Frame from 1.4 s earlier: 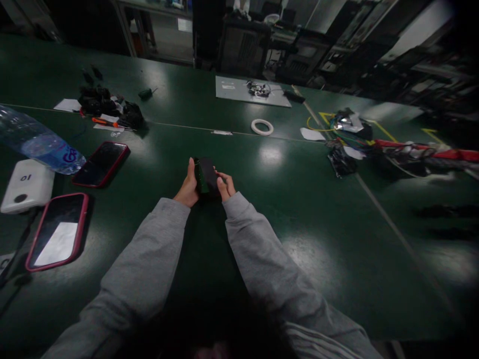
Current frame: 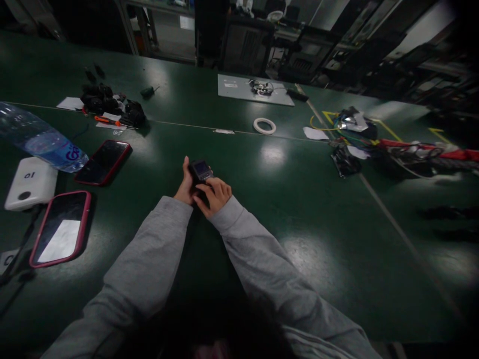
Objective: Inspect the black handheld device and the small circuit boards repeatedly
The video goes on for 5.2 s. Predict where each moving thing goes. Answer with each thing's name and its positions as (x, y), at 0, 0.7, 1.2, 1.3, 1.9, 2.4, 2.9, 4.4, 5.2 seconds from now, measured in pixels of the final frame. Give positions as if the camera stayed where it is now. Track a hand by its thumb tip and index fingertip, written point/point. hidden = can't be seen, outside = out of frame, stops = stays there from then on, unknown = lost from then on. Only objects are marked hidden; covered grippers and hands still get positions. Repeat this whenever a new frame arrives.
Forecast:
black handheld device casing: (201, 177) (204, 179) (201, 177) (202, 178) (208, 177) (208, 172) (237, 166) (224, 174) (223, 178)
right hand: (197, 196)/(200, 186) (203, 193)/(209, 183) (200, 193)/(205, 179) (202, 193)/(207, 179) (208, 187)/(218, 169) (215, 186)/(219, 168) (240, 177)/(248, 162) (232, 174)/(232, 168) (222, 177)/(227, 165)

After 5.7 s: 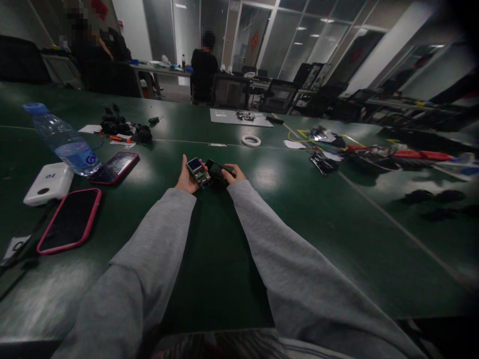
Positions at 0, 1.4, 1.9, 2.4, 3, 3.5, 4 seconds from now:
black handheld device casing: (220, 174) (235, 167) (357, 199) (341, 195) stops
small green circuit board with screen: (199, 172) (202, 171) (196, 171) (197, 171) (196, 162) (205, 171) (205, 167)
left hand: (184, 154)/(200, 159) (199, 157)/(199, 160) (192, 154)/(200, 158) (190, 153)/(200, 158) (186, 150)/(204, 159) (194, 155)/(209, 160) (188, 154)/(207, 158)
right hand: (223, 171)/(224, 167) (234, 174)/(243, 166) (350, 203)/(371, 198) unknown

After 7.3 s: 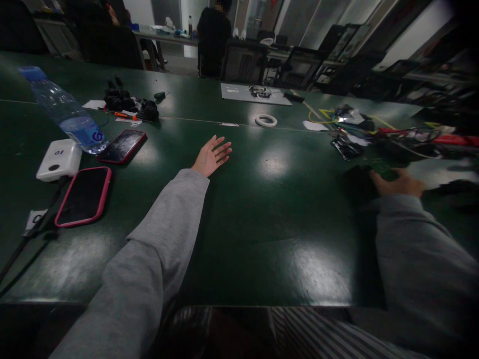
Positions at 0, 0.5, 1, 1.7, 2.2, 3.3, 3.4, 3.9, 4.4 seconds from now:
black handheld device casing: (364, 182) (362, 176) (258, 163) (240, 163) (241, 161) (239, 152) (239, 151) (235, 132) (234, 134)
small green circuit board with screen: hidden (366, 171) (320, 166) (237, 156) (237, 155) (237, 150) (237, 150) (233, 132) hidden
left hand: (216, 135)/(224, 136) (218, 136)/(225, 138) (226, 141)/(234, 147) (236, 159)/(229, 154) (238, 167)/(229, 153) (238, 160)/(227, 151) (236, 158)/(226, 150) (231, 139)/(224, 132) (230, 135)/(229, 138)

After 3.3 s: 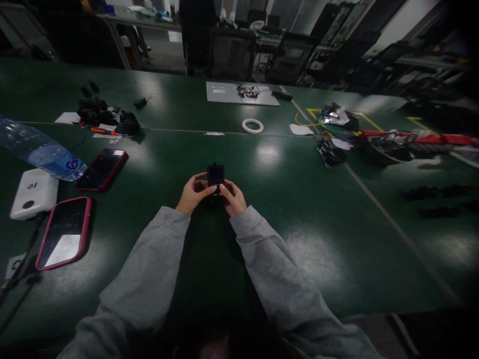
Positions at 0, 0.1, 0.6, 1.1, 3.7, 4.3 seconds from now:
black handheld device casing: (216, 182) (215, 181) (211, 160) (210, 162) (193, 181) (198, 180)
small green circuit board with screen: (216, 176) (215, 175) (212, 153) hidden hidden hidden
left hand: (215, 188)/(207, 175) (214, 186)/(206, 174) (209, 163)/(205, 152) (208, 160)/(209, 159) (185, 156)/(206, 156) (191, 158)/(209, 157)
right hand: (221, 186)/(221, 180) (220, 184)/(219, 177) (212, 162)/(218, 156) (207, 167)/(217, 156) (186, 192)/(195, 163) (193, 181)/(204, 159)

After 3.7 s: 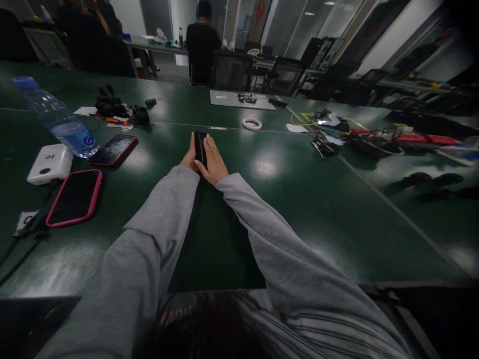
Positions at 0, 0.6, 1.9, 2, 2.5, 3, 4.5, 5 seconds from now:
black handheld device casing: (201, 149) (206, 149) (227, 153) (226, 152) (227, 150) (225, 158) hidden (352, 181)
left hand: (194, 133)/(212, 136) (198, 136)/(215, 138) (194, 140)/(207, 136) (193, 140)/(206, 137) (189, 140)/(201, 136) (189, 141)/(201, 137) stops
right hand: (194, 161)/(203, 137) (201, 155)/(211, 136) (228, 146)/(235, 140) (225, 146)/(224, 140) (220, 150)/(218, 146) (240, 149)/(233, 149) unknown

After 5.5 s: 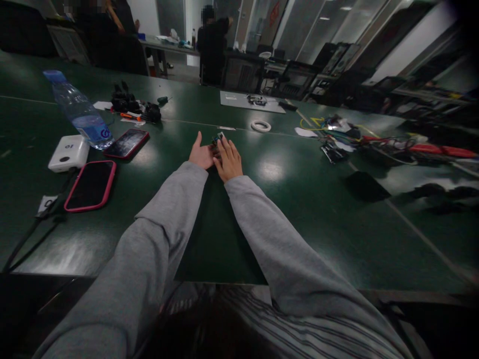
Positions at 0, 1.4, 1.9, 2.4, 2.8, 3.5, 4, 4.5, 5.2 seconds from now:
black handheld device casing: (366, 186) (366, 186) (336, 174) (316, 166) (229, 159) stops
small green circuit board with screen: (219, 143) hidden hidden hidden hidden (230, 153) stops
left hand: (200, 131)/(222, 136) (211, 133)/(225, 139) (213, 133)/(226, 139) (217, 137)/(226, 140) (227, 161)/(226, 156) (228, 166)/(225, 155) (225, 166)/(220, 150) (226, 167)/(220, 151) (227, 164)/(223, 149)

